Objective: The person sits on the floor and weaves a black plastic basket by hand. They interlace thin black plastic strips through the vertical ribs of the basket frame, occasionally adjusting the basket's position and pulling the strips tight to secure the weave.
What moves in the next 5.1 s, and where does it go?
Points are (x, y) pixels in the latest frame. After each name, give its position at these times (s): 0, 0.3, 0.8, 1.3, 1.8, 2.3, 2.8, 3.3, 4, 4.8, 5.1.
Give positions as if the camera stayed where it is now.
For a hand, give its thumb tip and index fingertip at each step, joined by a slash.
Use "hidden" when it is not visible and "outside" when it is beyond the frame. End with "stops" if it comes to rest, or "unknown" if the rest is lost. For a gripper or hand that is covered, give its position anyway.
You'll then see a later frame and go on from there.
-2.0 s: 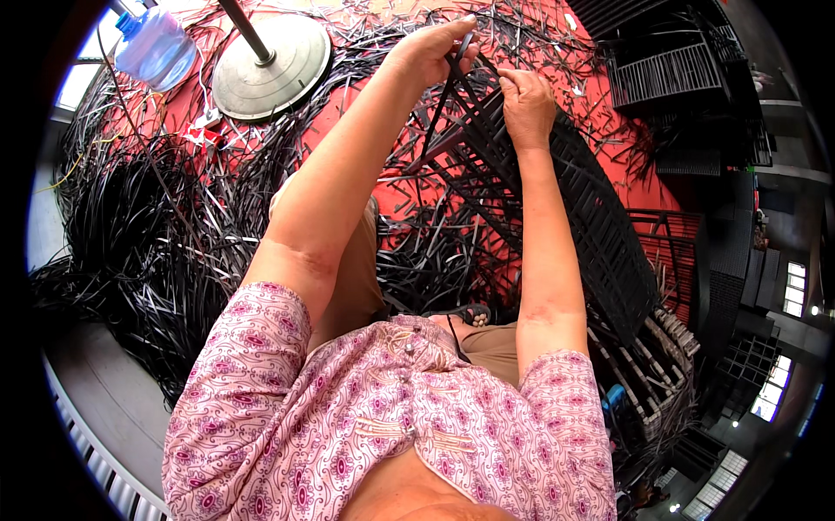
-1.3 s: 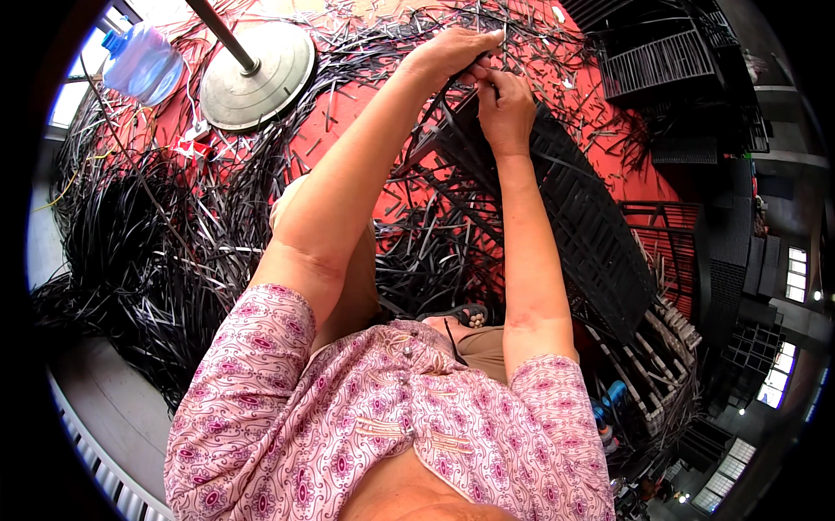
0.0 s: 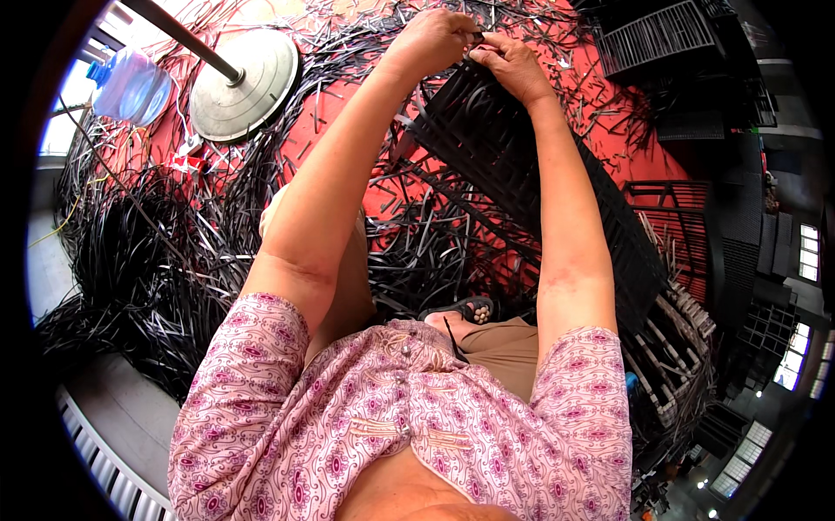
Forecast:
black woven plastic basket: (548, 189) (546, 187) (545, 186) (548, 200) (534, 205) (517, 208) (521, 210) (523, 219) (540, 219) (546, 214) (547, 211)
thin black plastic weaving strip: (478, 38) (476, 37) (486, 34) (485, 44) (443, 45) (425, 99) (430, 99) (439, 97) (448, 110) (447, 108) (451, 116)
left hand: (471, 37)/(474, 33) (468, 35)/(474, 29) (480, 41)/(477, 38) (475, 69)/(474, 64) (393, 60)/(391, 64) (387, 111)/(383, 110) (411, 117)/(418, 109) (410, 118)/(403, 111) (395, 129)/(393, 113) (415, 137)/(406, 124) (418, 136)/(407, 124)
right hand: (473, 51)/(472, 41) (469, 48)/(471, 42) (489, 40)/(487, 40) (478, 66)/(478, 54) (478, 74)/(463, 72) (478, 81)/(465, 76) (474, 86)/(463, 80) (468, 85)/(462, 86) (460, 87)/(452, 88) stops

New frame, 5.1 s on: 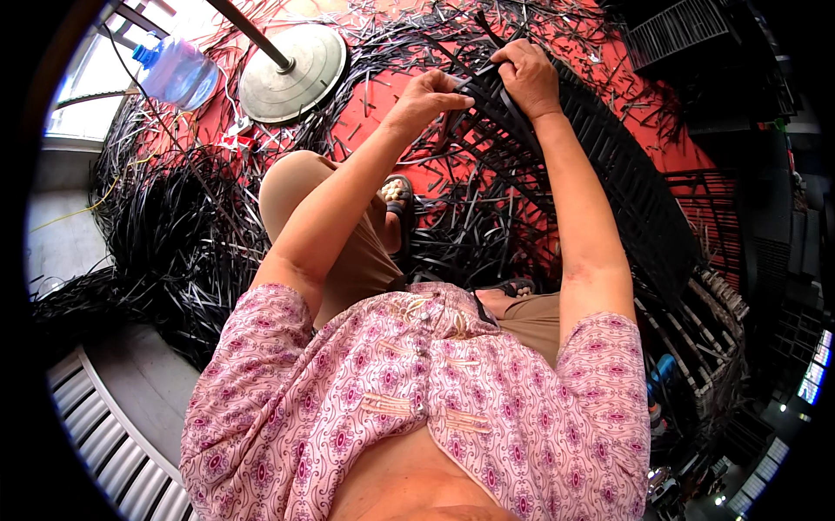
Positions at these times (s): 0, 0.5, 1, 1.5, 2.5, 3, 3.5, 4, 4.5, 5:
black woven plastic basket: (587, 169) (581, 161) (580, 161) (575, 169) (589, 168) (591, 170) (594, 170) (584, 162) (585, 173) (578, 229)
thin black plastic weaving strip: (498, 86) (511, 125) (505, 136) (497, 147) (463, 100) (456, 111) (471, 131) (479, 153) (486, 169) (518, 264)
left hand: (470, 101)/(461, 93) (468, 107)/(463, 92) (472, 106)/(461, 94) (472, 108)/(460, 99) (474, 106)/(458, 97) (467, 103)/(452, 95) (470, 113)/(450, 106) (470, 123)/(455, 118) (446, 115)/(453, 114) (449, 224)/(456, 216)
right hand: (504, 62)/(500, 60) (476, 97)/(484, 62) (473, 99)/(476, 69) (479, 92)/(476, 75) (481, 87)/(474, 76) (477, 85)/(472, 73) (464, 89)/(471, 71) (461, 105)/(469, 71) (472, 102)/(464, 84) (533, 200)/(487, 178)

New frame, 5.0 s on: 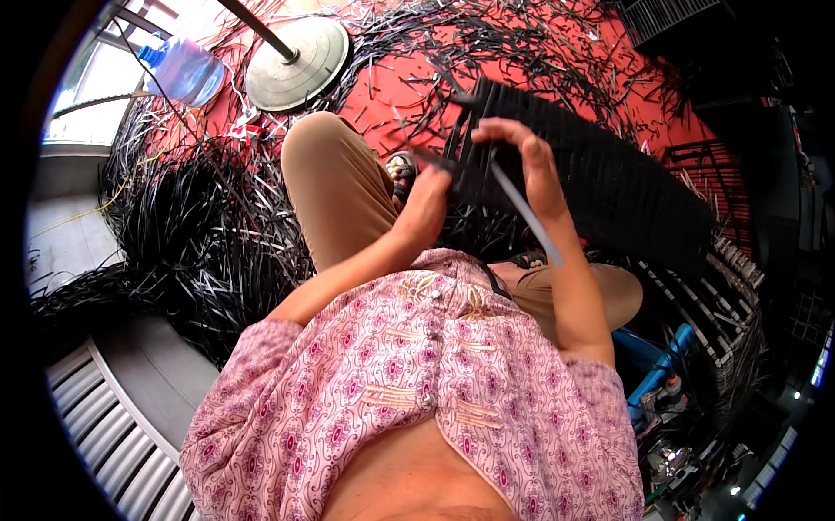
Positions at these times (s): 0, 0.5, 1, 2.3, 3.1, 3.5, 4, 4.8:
black woven plastic basket: (581, 176) (575, 220) (565, 217) (562, 216) (562, 219) (562, 220) (571, 211) (575, 182)
thin black plastic weaving strip: (522, 208) (500, 313) (515, 327) (521, 329) (521, 327) (518, 326) (506, 322) (488, 267)
left hand: (453, 183)/(459, 175) (437, 108)/(440, 136) (492, 134)/(486, 160) (520, 160)/(482, 159) (517, 162)/(481, 155) (518, 162)/(480, 152) (494, 105)/(481, 129) (463, 104)/(458, 120)
right hand: (529, 140)/(485, 129) (476, 251)/(477, 226) (465, 273)/(470, 251) (467, 269)/(471, 250) (466, 266)/(472, 248) (466, 264)/(471, 247) (469, 246)/(472, 229) (476, 187)/(479, 176)

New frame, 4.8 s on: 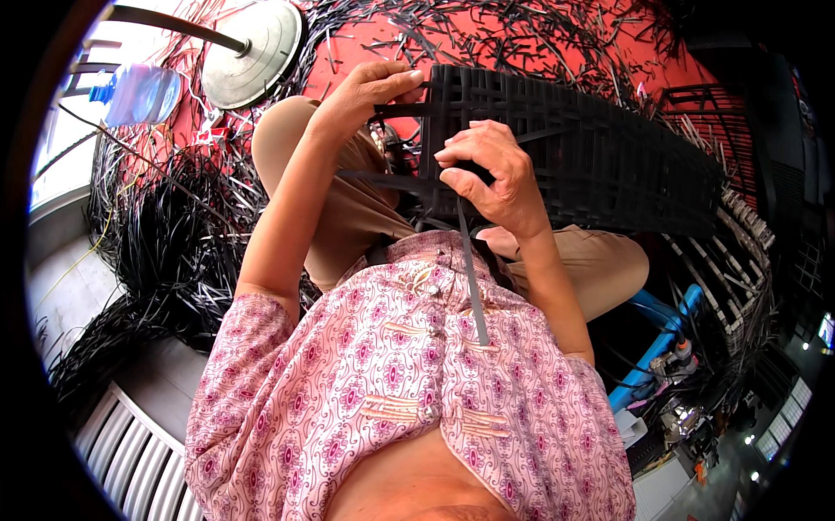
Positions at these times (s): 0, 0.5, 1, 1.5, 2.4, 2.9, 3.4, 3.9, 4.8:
black woven plastic basket: (568, 154) (566, 150) (567, 148) (564, 145) (565, 150) (579, 164) stops
thin black plastic weaving strip: (470, 267) (448, 270) (448, 273) (447, 274) (441, 270) (426, 266) (422, 267) (421, 264) (479, 222)
left hand: (421, 73)/(419, 91) (418, 106)/(415, 107) (419, 87)/(413, 98) (413, 73)/(407, 91) (328, 42)/(345, 42) (173, 516)/outside unknown
right hand: (446, 175)/(449, 161) (441, 176)/(447, 159) (440, 175)/(447, 159) (441, 171)/(446, 156) (447, 170)/(455, 163) (446, 167)/(457, 164) (443, 169)/(454, 164) (442, 170)/(454, 163) (455, 154)/(460, 143)

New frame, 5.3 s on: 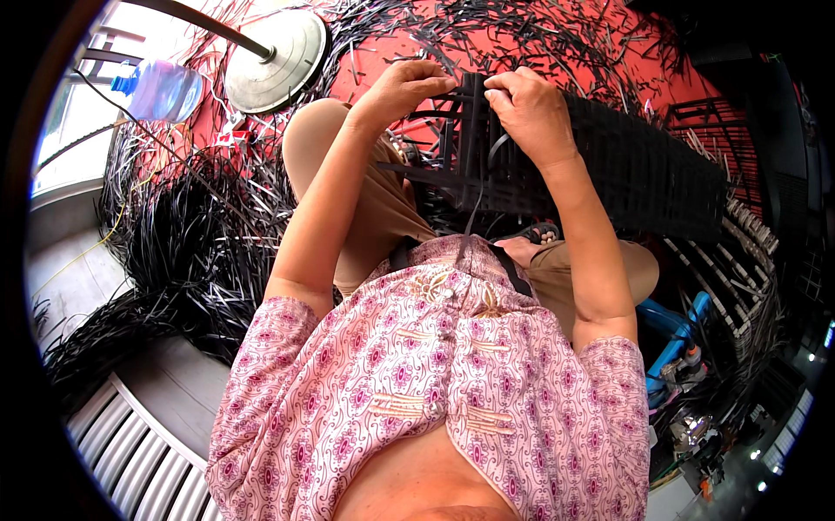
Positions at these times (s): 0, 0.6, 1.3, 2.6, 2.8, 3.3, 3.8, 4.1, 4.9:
left hand: (454, 82)/(448, 91) (457, 78)/(446, 90) (463, 84)/(456, 90) (446, 110)/(469, 102) (439, 121)/(469, 102) (455, 70)/(456, 72) (499, 39)/(484, 47) outside/(523, 2) outside
right hand: (491, 92)/(492, 83) (490, 94)/(496, 86) (493, 89)/(495, 86) (504, 56)/(498, 43) (482, 75)/(475, 53) (487, 82)/(487, 73) (536, 35)/(525, 35) (483, 56)/(484, 60) (494, 98)/(496, 99)

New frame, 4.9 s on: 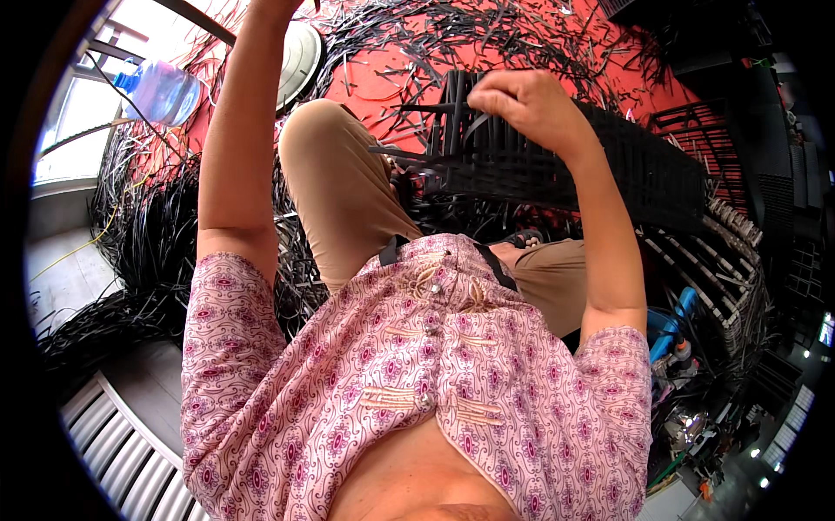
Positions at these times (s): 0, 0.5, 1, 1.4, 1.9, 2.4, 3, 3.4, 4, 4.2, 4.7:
thin black plastic weaving strip: (475, 126) (457, 216) (436, 158) (404, 164) (469, 117) (478, 97) (425, 110) (457, 187) (473, 141) (510, 128) (504, 98)
left hand: outside (422, 109)/(412, 105) (428, 118)/(424, 127) (439, 112)/(439, 122) (441, 111)/(442, 114) (442, 113)/(443, 115) (454, 121)/(446, 121) (461, 124)/(454, 126) (462, 150)/(448, 142) (457, 139)/(451, 143) (445, 169)/(456, 120)
right hand: (479, 98)/(481, 100) (487, 169)/(481, 160) (473, 124)/(474, 114) (468, 122)/(473, 115) (475, 123)/(488, 117) (502, 96)/(506, 83) (473, 83)/(482, 50) (492, 129)/(491, 127) (491, 82)/(490, 74) (578, 78)/(578, 67) (531, 170)/(536, 162)

